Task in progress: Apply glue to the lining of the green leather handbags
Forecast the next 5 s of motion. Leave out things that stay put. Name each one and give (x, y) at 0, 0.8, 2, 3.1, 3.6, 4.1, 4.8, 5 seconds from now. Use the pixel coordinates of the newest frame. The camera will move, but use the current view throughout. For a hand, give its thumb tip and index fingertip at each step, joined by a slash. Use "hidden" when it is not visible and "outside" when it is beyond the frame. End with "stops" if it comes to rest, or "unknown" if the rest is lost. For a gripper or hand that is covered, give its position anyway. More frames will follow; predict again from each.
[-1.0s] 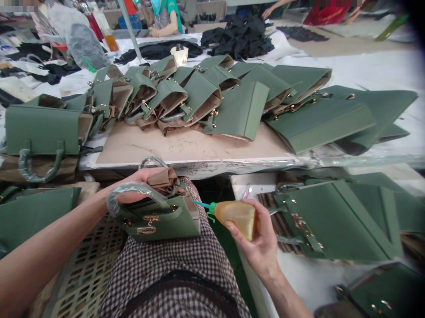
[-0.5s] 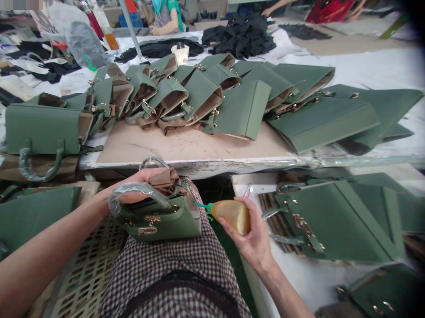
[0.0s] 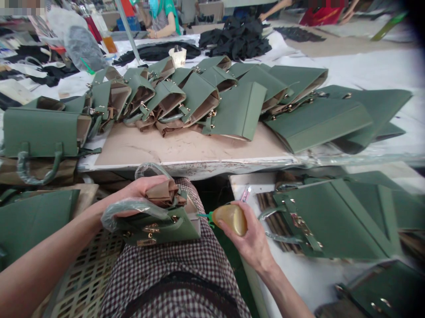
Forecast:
green leather handbag with brown lining: (161, 216) (166, 250) (165, 259) (166, 253) (158, 224) (180, 206) (184, 203) (183, 204)
amber glue bottle with green nozzle: (229, 219) (232, 223) (236, 236) (246, 269) (268, 258) (291, 245) (265, 213) (265, 213)
left hand: (167, 209)/(172, 198) (145, 254)/(166, 251) (149, 278)/(163, 285) (151, 266)/(157, 273) (138, 241)/(146, 231) (167, 179)/(162, 176) (173, 176)/(171, 174) (174, 176)/(171, 173)
right hand: (222, 220)/(232, 205) (226, 224)/(233, 209) (232, 227)/(233, 230) (249, 258)/(237, 257) unknown

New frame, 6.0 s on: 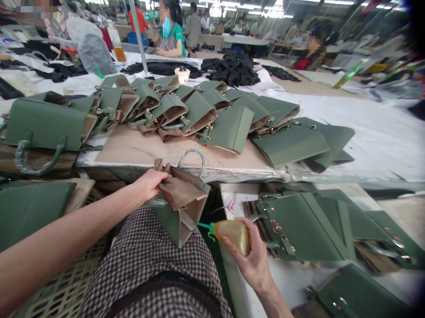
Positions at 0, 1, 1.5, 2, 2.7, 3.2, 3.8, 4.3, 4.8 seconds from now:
green leather handbag with brown lining: (181, 201) (180, 202) (178, 203) (178, 192) (178, 193) (178, 193) (178, 193) (173, 194) (168, 195)
amber glue bottle with green nozzle: (231, 236) (219, 250) (217, 252) (225, 238) (240, 213) (236, 220) (227, 225) (222, 229) (224, 238)
left hand: (172, 177)/(170, 174) (172, 178)/(169, 174) (170, 178)/(166, 174) (167, 172)/(162, 169) (167, 172)/(162, 170) unknown
right hand: (227, 235)/(237, 222) (216, 250)/(225, 237) (216, 251)/(224, 237) unknown

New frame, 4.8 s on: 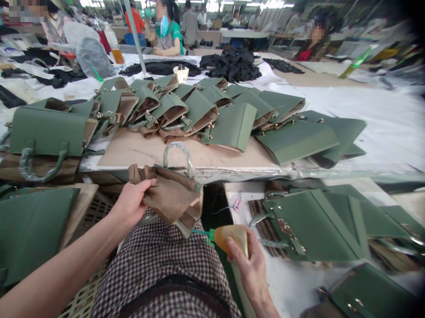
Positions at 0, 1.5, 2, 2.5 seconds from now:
green leather handbag with brown lining: (171, 199) (156, 240) stops
amber glue bottle with green nozzle: (230, 240) (234, 249) (226, 260) hidden
left hand: (160, 181)/(156, 178) (134, 243)/(127, 226) (135, 240)/(129, 231) (129, 236)/(126, 230)
right hand: (230, 237)/(236, 228) (237, 243)/(236, 241) (228, 252)/(224, 251) unknown

